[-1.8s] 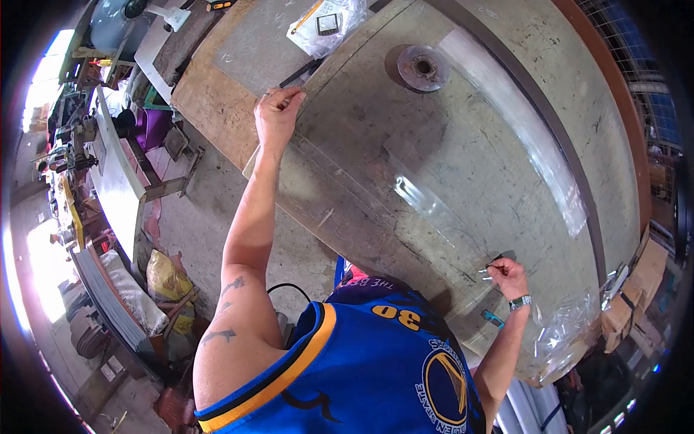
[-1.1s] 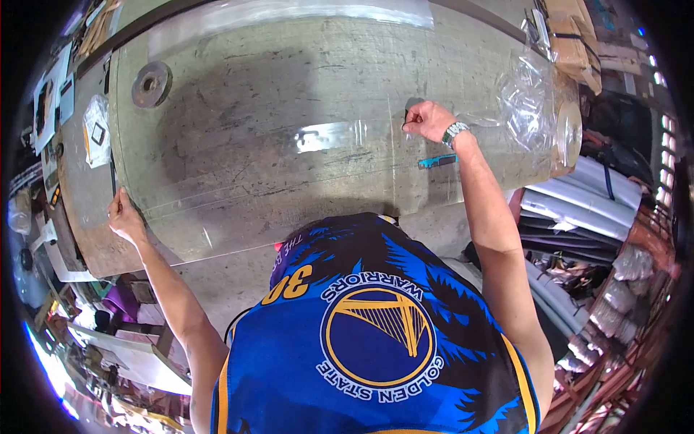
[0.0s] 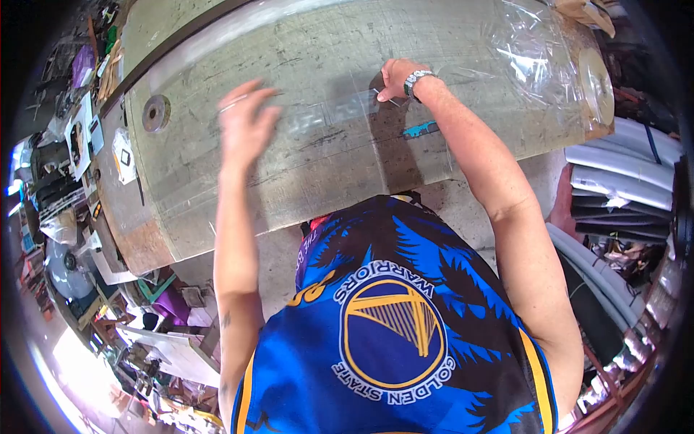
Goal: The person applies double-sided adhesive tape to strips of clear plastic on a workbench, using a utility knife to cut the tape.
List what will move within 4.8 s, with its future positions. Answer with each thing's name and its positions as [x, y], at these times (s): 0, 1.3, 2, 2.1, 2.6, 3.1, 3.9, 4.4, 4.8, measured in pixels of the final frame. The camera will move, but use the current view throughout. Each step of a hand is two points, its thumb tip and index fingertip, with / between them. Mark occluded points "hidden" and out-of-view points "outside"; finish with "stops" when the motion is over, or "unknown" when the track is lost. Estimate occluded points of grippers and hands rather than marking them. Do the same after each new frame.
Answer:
teal utility knife: [421, 129] [438, 135] [397, 128] [396, 126] [390, 124] [387, 136] [412, 86] [428, 94] [428, 94]
clear plastic strip: [255, 136] [253, 141] [246, 135] [244, 135] [241, 137] [243, 140] [255, 160] [249, 161] [291, 71]
left hand: [274, 111]/[270, 94] [349, 110]/[370, 95] [347, 108]/[369, 93] [347, 108]/[369, 94] [347, 107]/[370, 91] [346, 107]/[368, 92] [343, 146]/[337, 119] [354, 142]/[347, 134] [201, 139]/[197, 138]
right hand: [382, 102]/[390, 83] [424, 140]/[428, 127] [374, 109]/[374, 108] [371, 105]/[372, 104] [366, 104]/[367, 104] [367, 120]/[370, 119] [420, 96]/[418, 78] [368, 125]/[367, 116] [417, 17]/[421, 18]

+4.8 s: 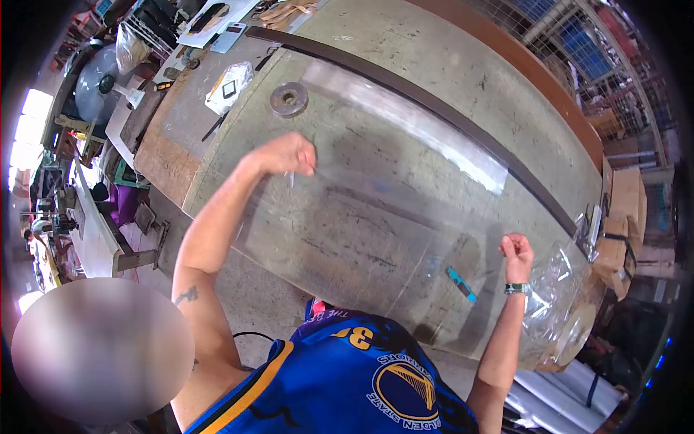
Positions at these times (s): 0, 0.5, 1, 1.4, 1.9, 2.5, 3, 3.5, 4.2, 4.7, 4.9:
teal utility knife: [461, 284] [461, 284] [461, 284] [461, 284] [455, 279] [445, 304] [464, 311] stops
clear plastic strip: [412, 206] [412, 115] [411, 122] [420, 123] [431, 129] hidden hidden hidden hidden hidden hidden
clear plastic strip: hidden hidden hidden hidden hidden hidden [476, 277] [421, 295] [296, 211] [294, 194] [289, 187]
long crumpled length of clear plastic film: [548, 295] [548, 295] [548, 295] [548, 295] [548, 295] [543, 295] [546, 311] [547, 307] [529, 309] [533, 292] [534, 289]
left hand: [310, 175]/[308, 169] [318, 73]/[313, 61] [315, 74]/[307, 66] [312, 68]/[305, 68] [387, 136]/[383, 122] [485, 262]/[485, 256] [468, 256]/[469, 247] [370, 310]/[371, 298] [227, 169]/[227, 167] [220, 149]/[216, 146] [219, 143]/[211, 136]
right hand: [505, 238]/[506, 239] [506, 179]/[510, 186] [502, 187]/[508, 188] [503, 191]/[506, 185] [468, 290]/[475, 281] [466, 321]/[468, 315] [482, 286]/[479, 263] [468, 297]/[464, 291] [388, 257]/[390, 250] [401, 252]/[403, 250] [403, 252]/[405, 253]

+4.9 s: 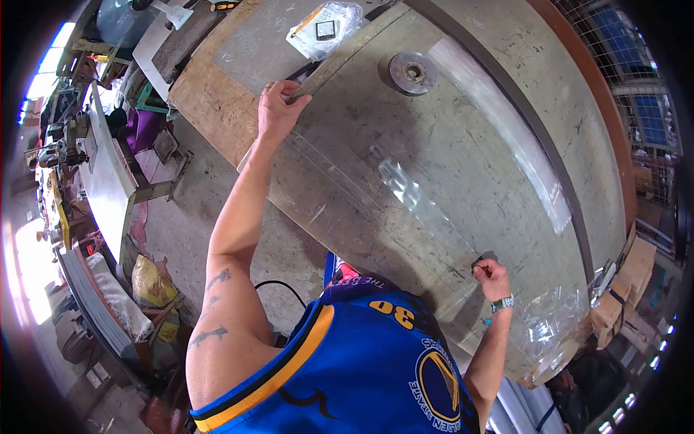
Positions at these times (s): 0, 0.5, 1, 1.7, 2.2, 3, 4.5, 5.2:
teal utility knife: [487, 321] [487, 321] [487, 321] [487, 321] [487, 321] [487, 321] [483, 329] [482, 298]
clear plastic strip: [393, 179] [389, 177] [407, 197] [424, 217] [438, 217] [453, 227] [440, 223] [433, 211]
left hand: [307, 97]/[294, 85] [307, 97]/[299, 84] [306, 99]/[296, 88] [311, 96]/[300, 85] [311, 95]/[299, 85] [489, 274]/[499, 279] [484, 266]/[496, 274] [483, 264]/[496, 273]
right hand: [476, 269]/[477, 270] [477, 274]/[478, 271] [485, 281]/[485, 281] [495, 284]/[500, 286] [494, 283]/[501, 285] [494, 282]/[505, 272] [491, 332]/[492, 326] [495, 294]/[491, 287]

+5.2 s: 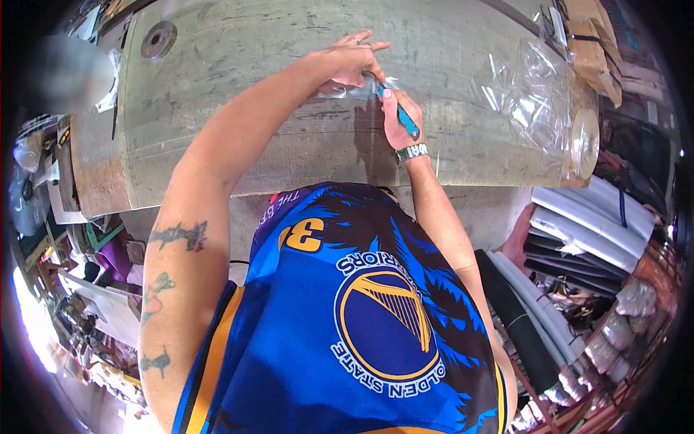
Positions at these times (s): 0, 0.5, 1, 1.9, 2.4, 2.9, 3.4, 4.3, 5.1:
teal utility knife: [402, 116] [401, 116] [393, 124] [442, 83] [454, 99] [454, 99] [454, 99] [454, 99] [441, 100]
clear plastic strip: [247, 91] [247, 89] [245, 95] [288, 106] [252, 98] outside outside outside outside
left hand: [355, 83]/[382, 79] [355, 84]/[381, 78] [353, 83]/[382, 78] [355, 114]/[349, 96] [367, 110]/[357, 102] [173, 43]/[172, 37] [168, 8]/[161, 3] [163, 8]/[159, 9] [452, 93]/[452, 72]
right hand: [387, 93]/[384, 94] [384, 91]/[382, 90] [379, 104]/[381, 108] [451, 99]/[460, 82] [390, 97]/[391, 90] [470, 1]/[470, 6] outside [439, 3]/outside [459, 121]/[461, 108]

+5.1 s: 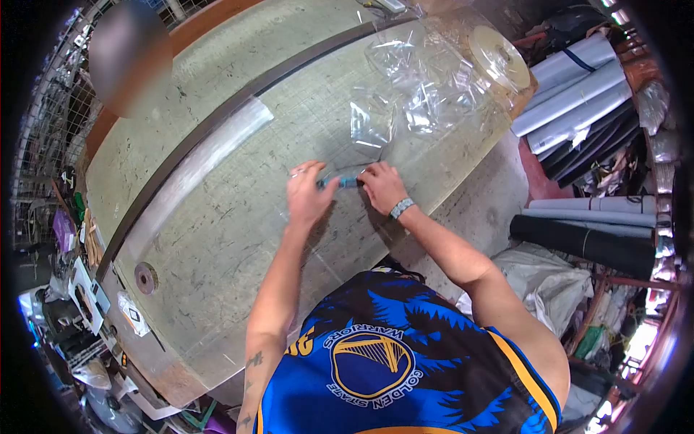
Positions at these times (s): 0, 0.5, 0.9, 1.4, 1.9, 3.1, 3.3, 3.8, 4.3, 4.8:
teal utility knife: [345, 181] [364, 200] [382, 167] stops
clear plastic strip: hidden hidden [340, 178] [336, 264] [259, 309] [203, 314] [201, 314] [207, 306] [230, 289] [229, 285]
long crumpled length of clear plastic film: [418, 92] [422, 90] [447, 70] [463, 83] [339, 132] [334, 141] [336, 141] [354, 126] [382, 109] [392, 103]
left hand: [337, 182]/[323, 166] [359, 162]/[354, 164] [300, 200]/[298, 201] [317, 293]/[310, 265] [240, 349]/[237, 348] [167, 347]/[164, 348] stops
right hand: [368, 187]/[359, 177] [389, 190]/[379, 185] [359, 185]/[348, 152] [356, 270]/[350, 266] [308, 269]/[305, 264] [258, 254]/[263, 251] [257, 255]/[262, 252] [270, 244]/[277, 238] [302, 219]/[308, 212] [303, 218]/[310, 208]

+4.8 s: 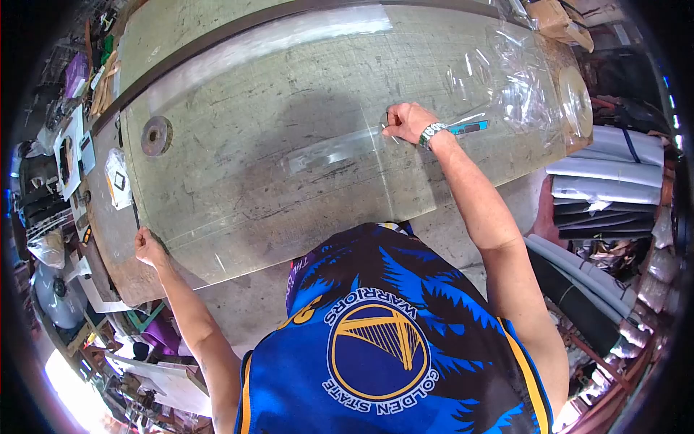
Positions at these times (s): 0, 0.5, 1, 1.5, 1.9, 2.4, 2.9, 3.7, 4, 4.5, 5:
teal utility knife: [466, 128] [466, 128] [466, 128] [467, 130] [464, 145] [449, 179] [401, 162] [398, 164] [433, 172] [427, 131] [416, 118]
clear plastic strip: [260, 174] [259, 177] [279, 173] [295, 176] [277, 176] [268, 175] [257, 179] [254, 176] [259, 177] [281, 180] [280, 187]
left hand: [145, 227]/[144, 228] [321, 146]/[323, 126] [363, 145]/[382, 133] [365, 145]/[382, 131] [363, 145]/[379, 132] [361, 143]/[377, 130] [359, 142]/[378, 129] [358, 141]/[378, 128] [353, 147]/[378, 129] [361, 155]/[381, 139] [365, 170]/[351, 150]
right hand: [386, 134]/[396, 127] [385, 133]/[392, 123] [383, 128]/[389, 117] [473, 138]/[474, 125] [471, 154]/[475, 145] [440, 167]/[431, 178] [385, 146]/[382, 144] [379, 150]/[381, 150] [420, 168]/[412, 165] [431, 143]/[434, 130] [426, 139]/[424, 124]

